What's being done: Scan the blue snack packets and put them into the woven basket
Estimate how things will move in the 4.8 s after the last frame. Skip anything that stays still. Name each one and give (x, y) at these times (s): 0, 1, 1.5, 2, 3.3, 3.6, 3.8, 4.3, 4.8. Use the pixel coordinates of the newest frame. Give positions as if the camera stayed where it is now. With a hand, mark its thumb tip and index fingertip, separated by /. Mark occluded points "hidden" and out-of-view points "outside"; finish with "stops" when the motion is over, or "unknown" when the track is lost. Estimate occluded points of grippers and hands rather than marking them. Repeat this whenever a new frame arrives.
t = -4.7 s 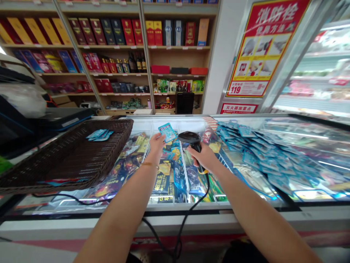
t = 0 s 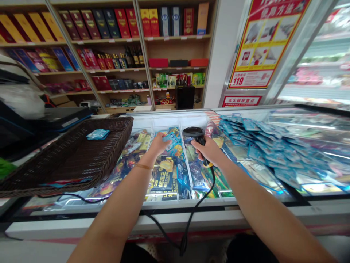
black corded barcode scanner: (199, 137) (192, 140) (264, 128) (310, 128) (199, 138) (200, 137) (200, 136) (200, 136) (197, 137)
blue snack packet: (172, 140) (164, 128) (210, 123) (254, 116) hidden hidden hidden hidden hidden
blue snack packet: hidden hidden hidden hidden hidden (104, 132) (111, 122) (158, 130) (173, 134)
left hand: (170, 141)/(165, 139) (167, 131)/(163, 131) (210, 126)/(207, 124) (255, 117)/(252, 114) unknown
right hand: (190, 142)/(196, 143) (185, 147)/(190, 148) (250, 125)/(257, 131) (293, 125)/(303, 130) (191, 140)/(197, 142) (190, 139)/(197, 142) (191, 139)/(198, 142) (192, 139)/(198, 141) (189, 142)/(195, 143)

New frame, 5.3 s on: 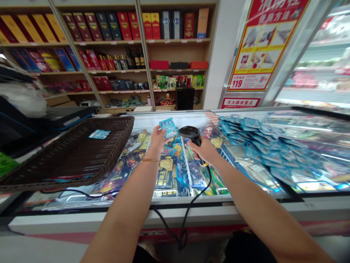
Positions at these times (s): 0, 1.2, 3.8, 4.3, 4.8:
black corded barcode scanner: (194, 137) (233, 128) (201, 136) stops
blue snack packet: (168, 128) (197, 124) hidden hidden hidden
blue snack packet: (100, 134) (100, 134) (100, 134) (112, 136) (107, 125)
left hand: (169, 127)/(163, 126) (193, 125)/(189, 121) (112, 135)/(102, 137) (121, 137)/(109, 134) (114, 124)/(102, 122)
right hand: (187, 143)/(193, 144) (222, 130)/(228, 133) (193, 139)/(198, 141) stops

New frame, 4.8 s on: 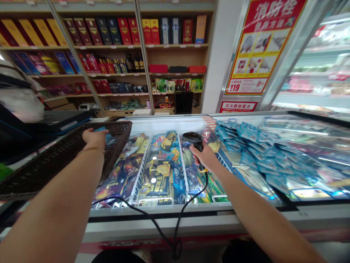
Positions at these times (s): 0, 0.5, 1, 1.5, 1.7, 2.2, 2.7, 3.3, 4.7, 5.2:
black corded barcode scanner: (196, 142) (196, 143) (195, 143) (191, 146) (191, 146) (203, 140) (291, 132) (285, 133) (199, 145) (203, 145)
blue snack packet: (103, 133) (167, 138) (163, 137) (161, 135) (161, 134) (171, 132) (240, 120) (249, 124) hidden hidden
blue snack packet: (63, 186) (63, 186) (63, 186) (63, 186) (63, 186) (63, 186) hidden hidden hidden (119, 130)
left hand: (111, 130)/(99, 127) (168, 133)/(167, 130) (166, 138)/(163, 138) (163, 136)/(159, 135) (163, 135)/(159, 135) (168, 135)/(164, 134) (233, 122)/(228, 121) (240, 124)/(237, 120) unknown
right hand: (189, 147)/(193, 147) (189, 147)/(193, 147) (189, 148)/(193, 148) (185, 153)/(190, 153) (185, 153)/(191, 154) (195, 144)/(201, 145) (276, 130)/(284, 135) (272, 132)/(278, 137) (191, 145)/(199, 147) (194, 144)/(201, 148)

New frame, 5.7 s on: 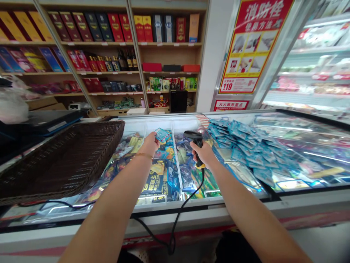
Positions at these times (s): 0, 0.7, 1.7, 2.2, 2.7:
black corded barcode scanner: (196, 142) (192, 142) (187, 146) (189, 144) (250, 134)
blue snack packet: (162, 135) (163, 132) (160, 130) (163, 129) (220, 118)
left hand: (159, 131)/(156, 132) (163, 135)/(158, 137) (164, 134)/(161, 135) (166, 133)/(164, 136) (214, 124)/(209, 124)
right hand: (188, 142)/(194, 144) (185, 147)/(190, 147) (180, 153)/(186, 153) (182, 150)/(186, 151) (239, 133)/(243, 138)

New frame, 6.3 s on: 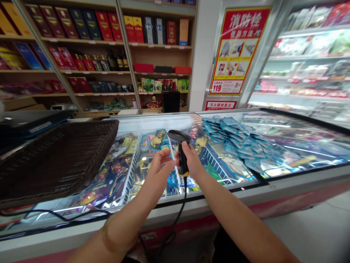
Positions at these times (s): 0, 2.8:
black corded barcode scanner: (181, 144) (148, 139)
left hand: (174, 162)/(170, 154) (159, 145)/(152, 146)

